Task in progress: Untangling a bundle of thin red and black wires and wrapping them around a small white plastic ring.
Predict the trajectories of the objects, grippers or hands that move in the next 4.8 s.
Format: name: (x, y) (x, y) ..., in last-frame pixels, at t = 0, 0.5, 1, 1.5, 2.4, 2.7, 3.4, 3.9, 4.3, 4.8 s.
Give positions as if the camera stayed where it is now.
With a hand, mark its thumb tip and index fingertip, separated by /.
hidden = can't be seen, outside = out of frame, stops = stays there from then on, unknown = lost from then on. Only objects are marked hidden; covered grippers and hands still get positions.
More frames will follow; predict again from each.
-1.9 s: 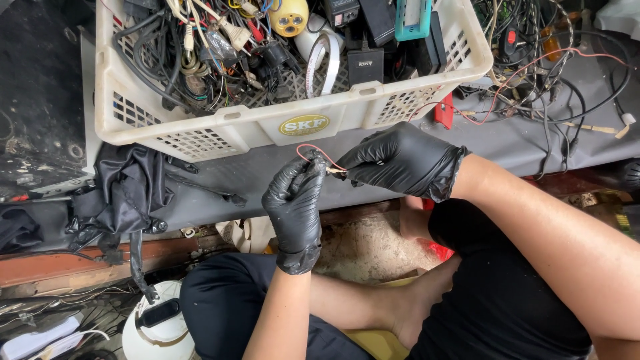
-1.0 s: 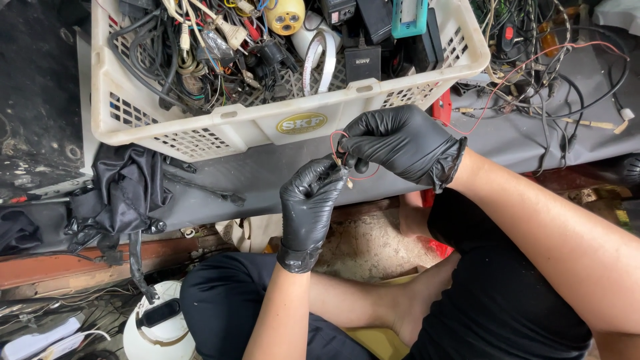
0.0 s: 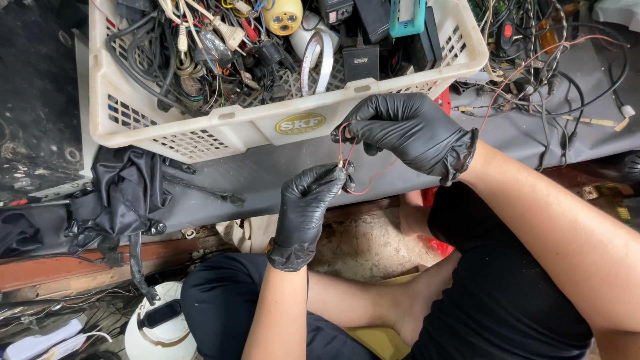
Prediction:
thin red and black wire: (345, 158) (356, 164) (335, 151) (341, 164) (347, 162) (358, 167) (305, 157) (302, 155) (320, 153) (326, 146)
left hand: (348, 175)/(345, 166) (355, 187)/(354, 179) (335, 169)/(344, 178) (338, 181)/(344, 193) (348, 188)/(343, 206) (362, 195)/(357, 198) (326, 171)/(321, 161) (316, 172)/(313, 163) (335, 169)/(326, 163) (349, 172)/(343, 164)
right hand: (348, 128)/(351, 131) (352, 131)/(352, 127) (333, 160)/(315, 141) (342, 133)/(327, 143) (348, 118)/(343, 130) (342, 121)/(346, 139) (347, 180)/(332, 173) (346, 194)/(340, 183) (333, 158)/(338, 147) (340, 162)/(347, 156)

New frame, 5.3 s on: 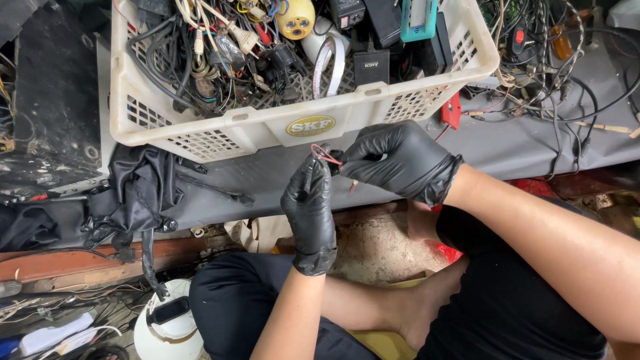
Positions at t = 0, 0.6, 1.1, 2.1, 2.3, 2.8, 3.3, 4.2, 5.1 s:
thin red and black wire: (328, 157) (330, 173) (318, 166) (277, 160) (282, 159) (361, 193) (359, 193) (353, 177) (358, 156)
left hand: (326, 173)/(321, 159) (313, 164)/(311, 154) (338, 164)/(336, 155) (285, 165)/(298, 173) (297, 169)/(300, 168) (360, 182)/(366, 181) (356, 190)/(361, 186) (347, 166)/(363, 183) (347, 169)/(352, 154)
right hand: (344, 170)/(351, 169) (342, 175)/(355, 183) (340, 175)/(344, 171) (343, 188)/(339, 183) (353, 189)/(350, 186) (371, 175)/(363, 171) (367, 178)/(356, 169) (358, 172)/(356, 165) (362, 141)/(374, 165)

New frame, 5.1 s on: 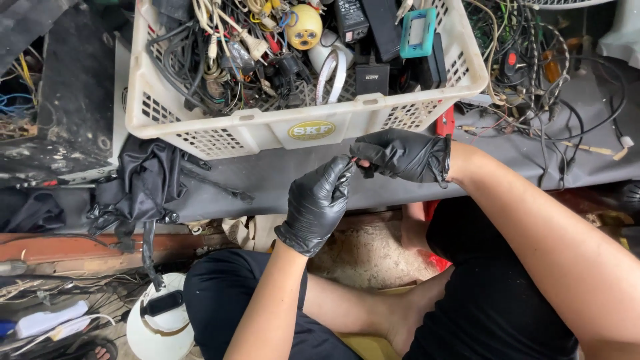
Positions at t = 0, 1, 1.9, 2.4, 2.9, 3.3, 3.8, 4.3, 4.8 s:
thin red and black wire: (354, 162) (352, 141) (343, 135) (346, 141) (313, 146) (308, 137) (339, 145) (345, 155) (289, 144)
left hand: (343, 174)/(349, 160) (355, 148)/(352, 145) (351, 152)/(347, 143) (352, 154)/(350, 149) (305, 148)/(305, 139) (307, 143)/(312, 140) (334, 157)/(340, 147) (357, 166)/(352, 161) (291, 150)/(298, 146)
right hand: (358, 148)/(368, 171) (359, 137)/(362, 136) (349, 129)/(351, 133) (358, 122)/(349, 126) (339, 149)/(337, 150) (349, 158)/(348, 159) (344, 151)/(335, 129) (353, 155)/(354, 150) (345, 153)/(338, 142)

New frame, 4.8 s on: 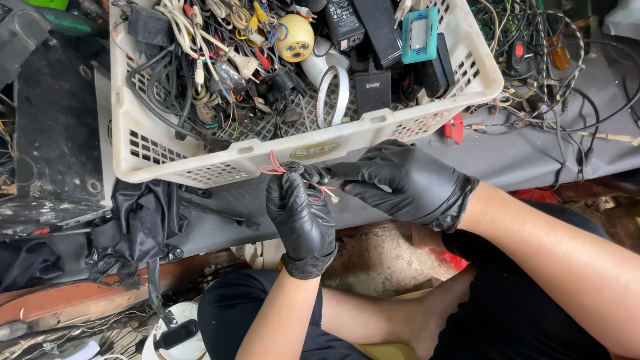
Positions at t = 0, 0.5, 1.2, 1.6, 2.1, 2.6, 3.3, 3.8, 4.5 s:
thin red and black wire: (290, 174) (317, 160) (352, 188) (360, 207) (340, 167) (352, 162) (346, 159) (349, 169) (370, 209)
left hand: (292, 177)/(300, 171) (321, 163)/(332, 166) (346, 197)/(364, 182) (355, 197)/(365, 197) (339, 184)/(339, 179) (357, 177)/(361, 169) (345, 176)/(353, 184) (339, 184)/(352, 184) (383, 203)/(387, 206)
right hand: (355, 182)/(345, 170) (350, 218)/(348, 209) (364, 171)/(364, 171) (369, 183)/(378, 187) (366, 177)/(366, 171) (364, 174)/(368, 170) (355, 165)/(355, 158) (362, 161)/(358, 148) (349, 169)/(377, 175)

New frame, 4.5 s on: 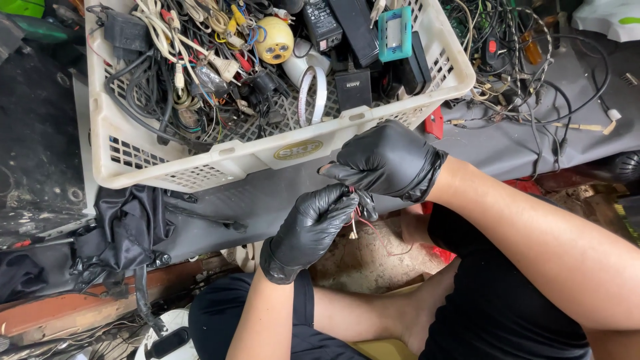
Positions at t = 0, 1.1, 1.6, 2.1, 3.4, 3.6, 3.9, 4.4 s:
thin red and black wire: (354, 205) (277, 161) (283, 154) (336, 172) (322, 160) (318, 161) (326, 161) (328, 157)
left hand: (367, 198)/(371, 201) (294, 177)/(294, 168) (301, 172)/(300, 158) (334, 188)/(343, 168) (316, 190)/(317, 166) (313, 186)/(326, 178) (320, 180)/(327, 177) (324, 177)/(330, 171)
right hand: (332, 166)/(359, 171) (343, 186)/(336, 181) (345, 216)/(327, 208) (341, 171)/(333, 168) (360, 154)/(350, 140) (355, 156)/(352, 143) (349, 181)/(350, 187) (345, 179)/(348, 180)

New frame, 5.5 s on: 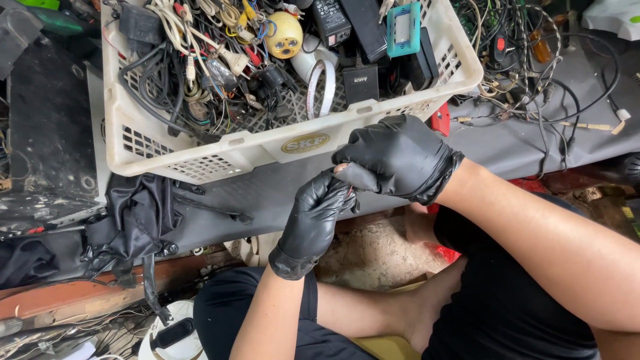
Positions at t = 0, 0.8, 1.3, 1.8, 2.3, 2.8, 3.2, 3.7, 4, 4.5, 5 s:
thin red and black wire: (350, 187) (357, 176) (362, 175) (333, 148) (309, 148) (292, 142) (282, 142) (263, 160) (276, 167) (289, 171) (295, 173)
white tape-like ring: (320, 89) (320, 89) (320, 89) (320, 89) (322, 85) (336, 74) (348, 93) (332, 169) (317, 177) (321, 178) (320, 172)
left hand: (348, 180)/(357, 180) (355, 182)/(357, 183) (362, 180)/(365, 199) (324, 174)/(336, 182) (303, 173)/(316, 181) (293, 172)/(305, 174) (288, 173)/(302, 169) (276, 183)/(265, 151) (295, 196)/(290, 185) (297, 207)/(296, 186) (304, 202)/(299, 180)
right hand: (344, 165)/(372, 168) (351, 154)/(381, 168) (360, 148)/(389, 166) (363, 95)/(361, 104) (353, 91)/(328, 94) (362, 111)/(351, 110) (373, 126)/(363, 113) (370, 168)/(362, 168) (350, 176)/(342, 155) (342, 185)/(342, 158) (346, 168)/(342, 154)

